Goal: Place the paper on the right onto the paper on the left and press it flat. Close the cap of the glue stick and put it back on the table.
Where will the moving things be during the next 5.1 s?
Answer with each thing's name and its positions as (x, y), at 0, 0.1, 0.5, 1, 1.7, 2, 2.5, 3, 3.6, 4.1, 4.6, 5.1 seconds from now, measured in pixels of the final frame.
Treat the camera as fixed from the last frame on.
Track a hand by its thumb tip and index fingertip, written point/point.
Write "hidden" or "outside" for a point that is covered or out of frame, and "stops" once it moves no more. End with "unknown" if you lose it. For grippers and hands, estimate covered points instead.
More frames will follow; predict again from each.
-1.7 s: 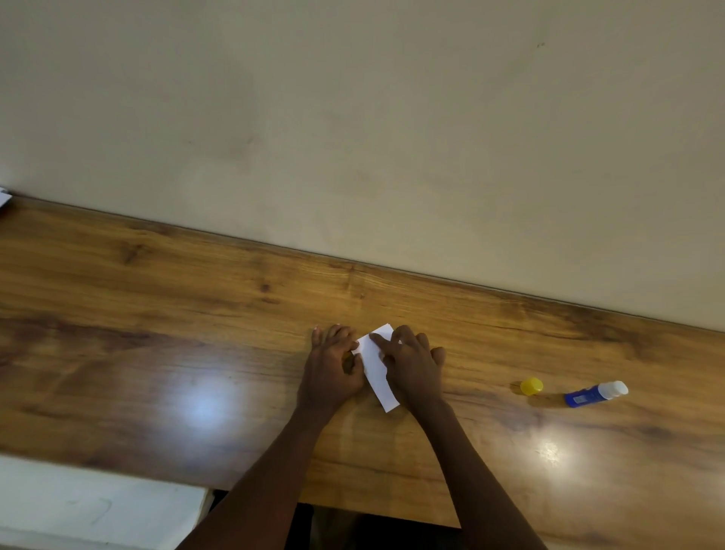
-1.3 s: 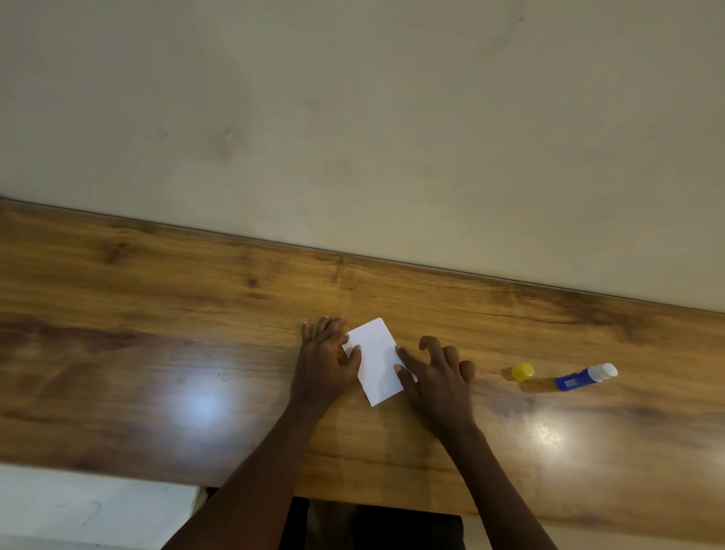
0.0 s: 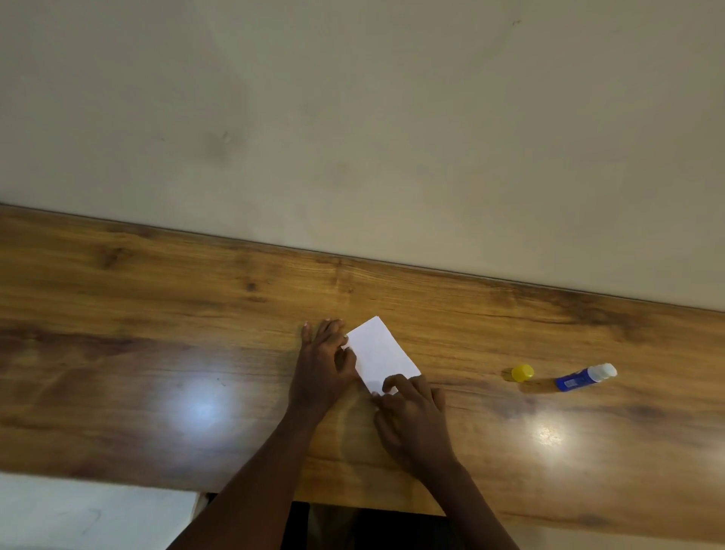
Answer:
white paper sheets: (381, 358) (381, 357) (382, 314) (388, 311) stops
blue glue stick: (586, 378) (586, 378) (586, 378) (586, 378) (589, 372) (611, 286) hidden hidden hidden hidden hidden hidden
yellow glue stick cap: (522, 372) (522, 372) (522, 372) (522, 372) (512, 352) hidden hidden hidden hidden hidden hidden hidden
left hand: (350, 348)/(344, 330) (349, 347)/(344, 331) (346, 345)/(337, 311) (364, 350)/(343, 316) (522, 349)/(533, 341) (548, 239)/(563, 257) unknown
right hand: (377, 410)/(371, 402) (381, 399)/(374, 387) (381, 338)/(380, 310) (538, 375)/(553, 367) (572, 368)/(577, 365) (585, 282)/(594, 289) outside unknown

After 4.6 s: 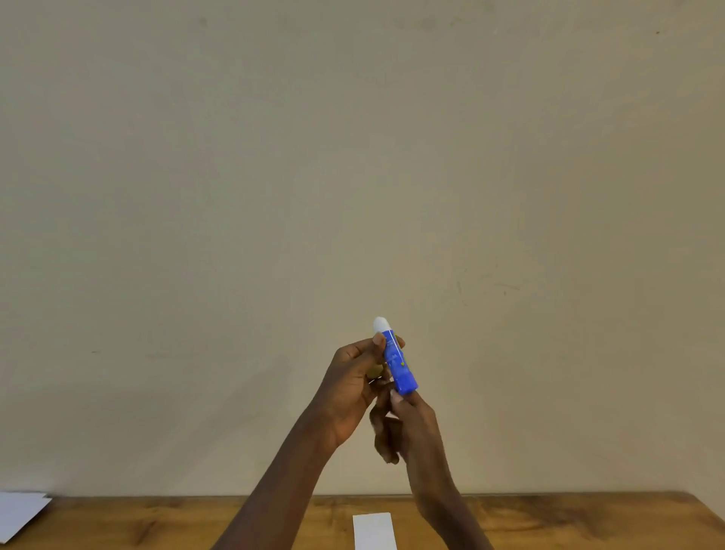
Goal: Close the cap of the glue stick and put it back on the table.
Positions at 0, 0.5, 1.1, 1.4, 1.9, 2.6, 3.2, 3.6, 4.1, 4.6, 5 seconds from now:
blue glue stick: (395, 356) (404, 368) (402, 363) (400, 365) (415, 368) (405, 372) (404, 381) (417, 385) (404, 391) (408, 397) (424, 428)
yellow glue stick cap: (375, 371) (378, 373) (383, 376) (382, 377) (397, 377) hidden hidden (391, 391) (379, 356) (390, 367) (408, 400)
left hand: (388, 339)/(410, 352) (394, 350)/(414, 356) (395, 340)/(419, 356) (393, 338)/(417, 354) (407, 343)/(431, 359) (397, 349)/(419, 359) (392, 355)/(402, 367) (399, 361)/(423, 359) (388, 346)/(399, 320) (400, 360)/(417, 344) (412, 392)/(427, 382)
right hand: (394, 391)/(379, 397) (413, 378)/(395, 402) (424, 373)/(392, 393) (415, 371)/(393, 409) (431, 372)/(403, 411) (422, 380)/(396, 413) (397, 398)/(405, 407) (429, 396)/(402, 399) (417, 408)/(403, 401) (416, 410)/(399, 408) (431, 439)/(417, 439)

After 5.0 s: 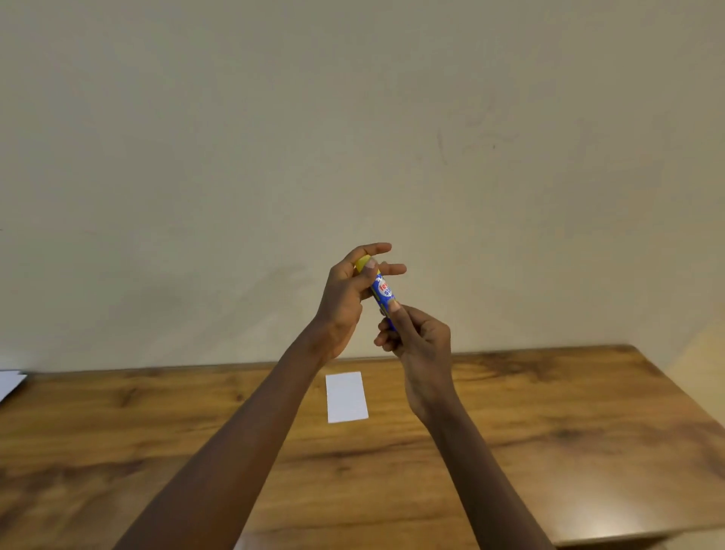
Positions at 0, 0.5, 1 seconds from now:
blue glue stick: (383, 294) (413, 372) (417, 383)
yellow glue stick cap: (365, 264) (415, 358) (420, 373)
left hand: (373, 257)/(391, 247) (377, 381)/(356, 348) (350, 412)/(326, 378)
right hand: (391, 305)/(376, 306) (406, 380)/(410, 370) (410, 394)/(415, 381)

